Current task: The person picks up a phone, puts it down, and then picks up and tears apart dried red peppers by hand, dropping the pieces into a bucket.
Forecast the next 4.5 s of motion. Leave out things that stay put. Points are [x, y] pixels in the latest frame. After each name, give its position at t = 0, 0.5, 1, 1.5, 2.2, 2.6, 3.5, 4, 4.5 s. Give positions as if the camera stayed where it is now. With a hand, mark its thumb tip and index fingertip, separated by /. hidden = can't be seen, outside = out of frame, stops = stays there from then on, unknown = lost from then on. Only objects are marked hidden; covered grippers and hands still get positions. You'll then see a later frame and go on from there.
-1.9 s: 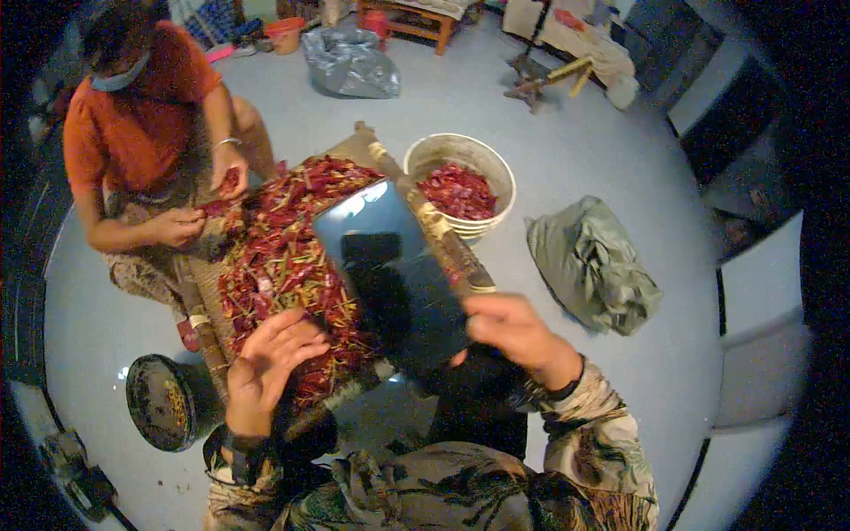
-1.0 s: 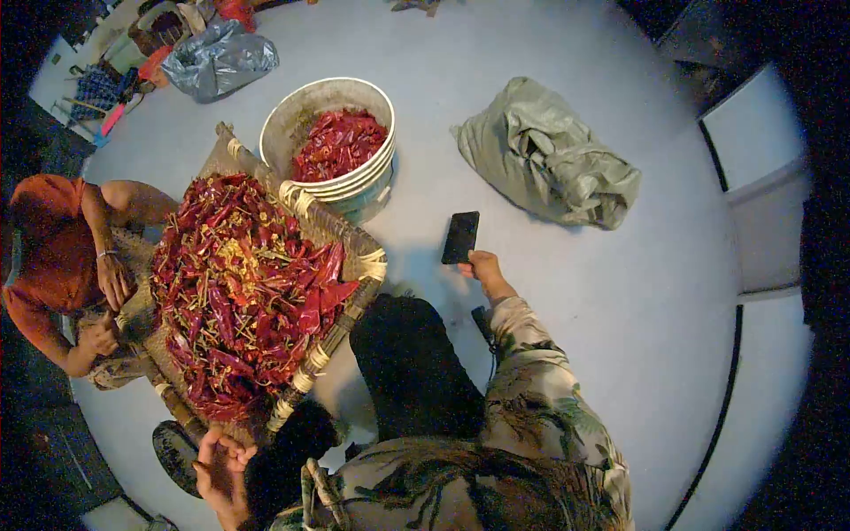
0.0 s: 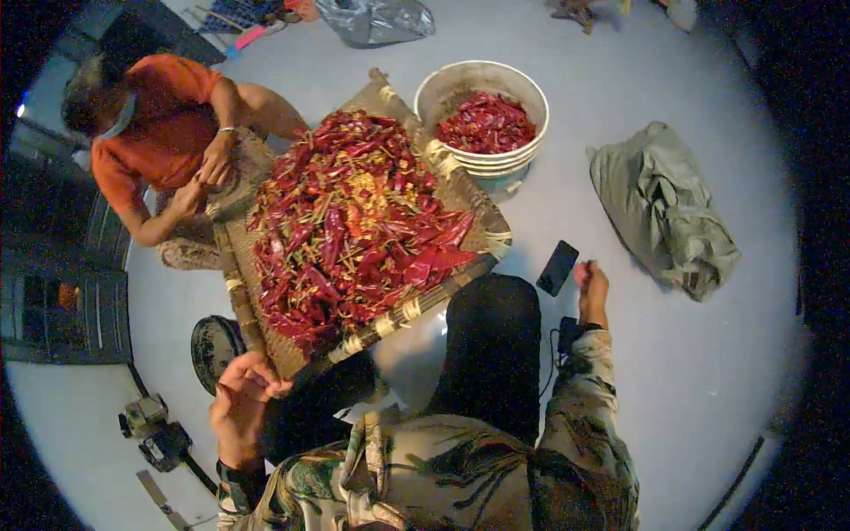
dried red pepper: hidden hidden hidden hidden [359, 259] [356, 265] [276, 266] [278, 274] [274, 280]
left hand: [212, 386]/[260, 355] [215, 379]/[258, 341] [218, 367]/[248, 333] [269, 448]/[247, 434] [283, 474]/[275, 477] [292, 478]/[286, 475] [246, 279]/[244, 259] [258, 280]/[255, 279] [250, 283]/[245, 284]
right hand: [590, 261]/[584, 263] [449, 269]/[443, 253] [400, 277]/[394, 258] [334, 237]/[324, 208] [376, 216]/[379, 203] [369, 275]/[347, 257] [273, 272]/[276, 273] [273, 294]/[271, 260] [265, 300]/[269, 267]

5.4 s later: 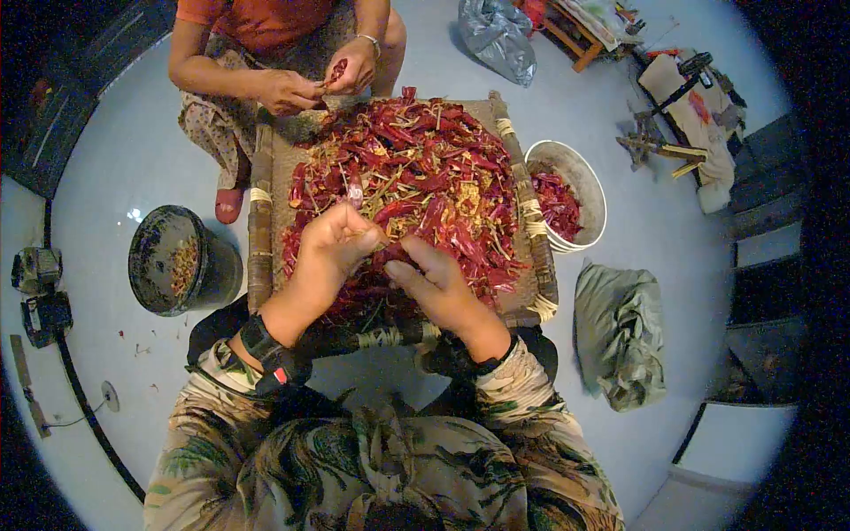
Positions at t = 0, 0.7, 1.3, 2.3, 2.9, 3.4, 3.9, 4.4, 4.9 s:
dried red pepper: [394, 255] [385, 259] [454, 212] hidden hidden hidden hidden hidden hidden
dried red pepper: hidden hidden hidden [432, 183] [423, 210] [409, 227] [393, 241] [398, 248] [394, 257]
left hand: [374, 231]/[367, 240] [347, 210]/[345, 220] [316, 187]/[317, 190] [334, 198]/[340, 193] [384, 234]/[378, 213] [388, 234]/[379, 229] [383, 237]/[371, 235] [382, 236]/[375, 239] [378, 239]/[372, 245]
right hand: [389, 270]/[391, 254] [394, 275]/[393, 263] [436, 223]/[447, 200] [442, 195]/[448, 172] [452, 208]/[443, 210] [429, 230]/[413, 231] [392, 258]/[401, 221] [399, 260]/[403, 243] [396, 267]/[395, 256]

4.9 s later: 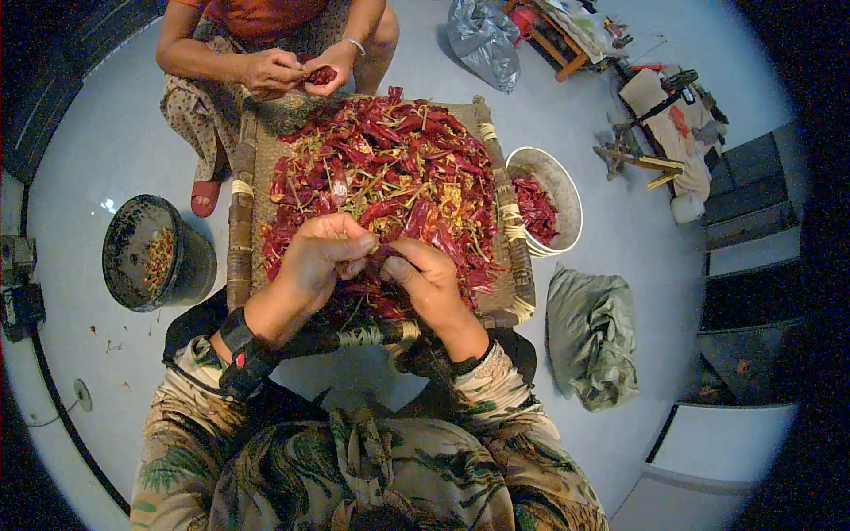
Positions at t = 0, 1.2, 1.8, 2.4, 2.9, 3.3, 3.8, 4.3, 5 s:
black smartphone: hidden hidden hidden [513, 333] [504, 333] [507, 329] [492, 331] stops
dried red pepper: [384, 256] [481, 202] hidden hidden hidden hidden hidden hidden hidden
left hand: [369, 237]/[363, 243] [314, 187]/[318, 187] [330, 197]/[342, 195] [369, 227]/[370, 223] [355, 241]/[351, 235] [390, 232]/[388, 234] [383, 244]/[380, 243] [374, 245]/[372, 241] [374, 245]/[369, 241]
right hand: [385, 266]/[383, 255] [482, 205]/[469, 204] [487, 204]/[483, 198] [542, 328]/[537, 336] [493, 338]/[498, 352] [491, 327]/[496, 338] [479, 341]/[497, 345] [481, 339]/[501, 339] [483, 336]/[502, 335]

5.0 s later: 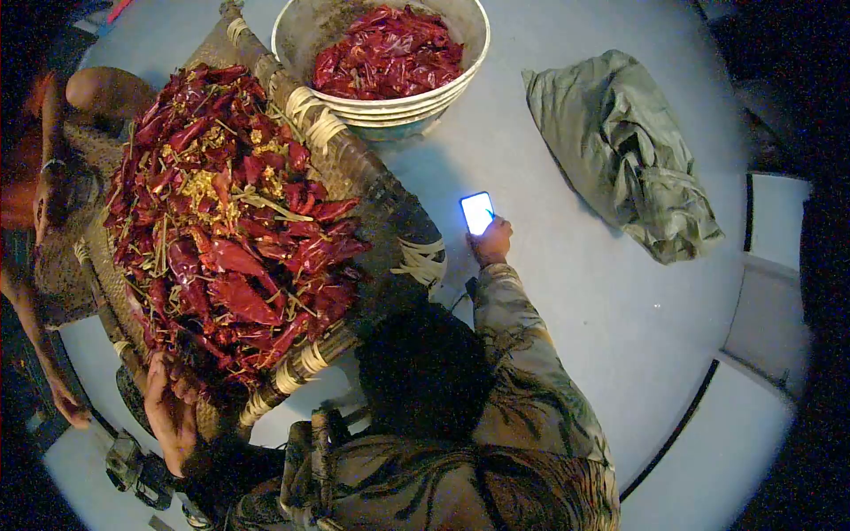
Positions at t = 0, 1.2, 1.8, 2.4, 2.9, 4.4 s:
left hand: [158, 365]/[161, 354] [152, 384]/[154, 371] [146, 442]/[145, 431] [144, 485]/[145, 478] [137, 464]/[141, 464] [122, 447]/[117, 435]
right hand: [469, 234]/[495, 216] [492, 276]/[510, 263] [566, 277]/[580, 266] outside/[120, 513] [224, 342]/[222, 314] [196, 357]/[193, 338]

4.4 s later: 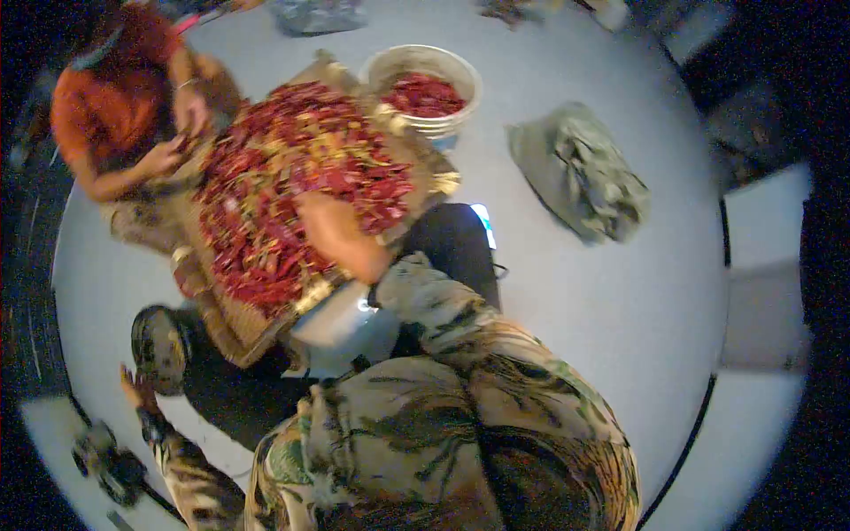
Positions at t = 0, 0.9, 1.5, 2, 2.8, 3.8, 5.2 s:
dried red pepper: hidden [232, 203] [231, 207] [238, 210] [272, 209] hidden hidden
handful of dried red pepper pieces: hidden hidden hidden hidden hidden [330, 170] [377, 82]
left hand: [122, 370]/[119, 362] [207, 211]/[205, 208] [218, 210]/[210, 209] [220, 210]/[221, 213] [179, 217]/[183, 213] [215, 214]/[217, 214] [224, 216]/[225, 217]
right hand: [304, 211]/[303, 203] [240, 210]/[236, 197] [236, 208]/[240, 208] [243, 210]/[244, 207] [263, 199]/[262, 201] [326, 180]/[334, 160] [405, 73]/[383, 74]

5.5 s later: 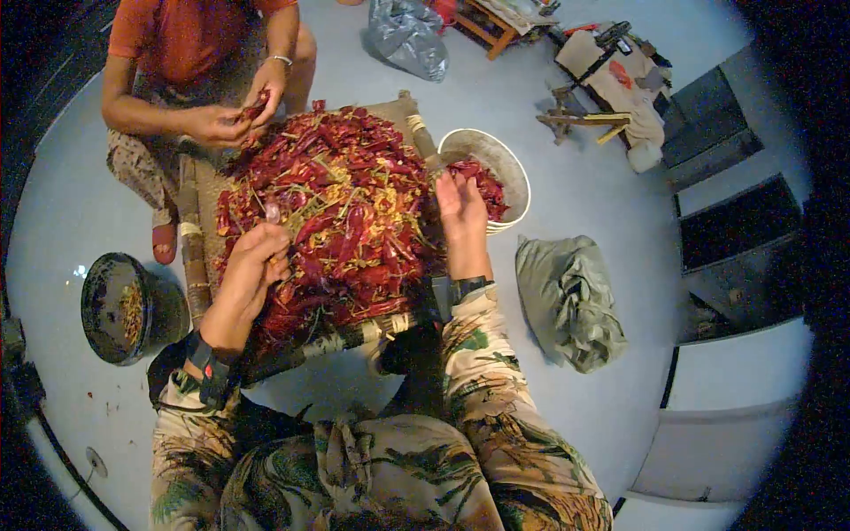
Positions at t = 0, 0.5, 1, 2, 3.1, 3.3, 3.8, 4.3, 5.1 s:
dried red pepper: hidden [357, 217] [336, 228] [310, 241] [311, 244] [323, 222] hidden hidden hidden
dried red pepper: hidden hidden hidden hidden hidden hidden hidden [381, 233] [335, 227]
left hand: [282, 237]/[282, 238] [284, 236]/[283, 238] [297, 236]/[296, 234] [293, 240]/[286, 236] [226, 206]/[234, 210] [239, 210]/[249, 206] [263, 226]/[272, 218] [278, 235]/[279, 235] [316, 240]/[308, 231]
right hand: [475, 178]/[460, 174] [350, 225]/[374, 219] [333, 235]/[344, 214] [306, 252]/[314, 241] [312, 253]/[312, 238] [327, 232]/[328, 218] [426, 186]/[420, 188] [376, 251]/[394, 246] [349, 219]/[333, 236]

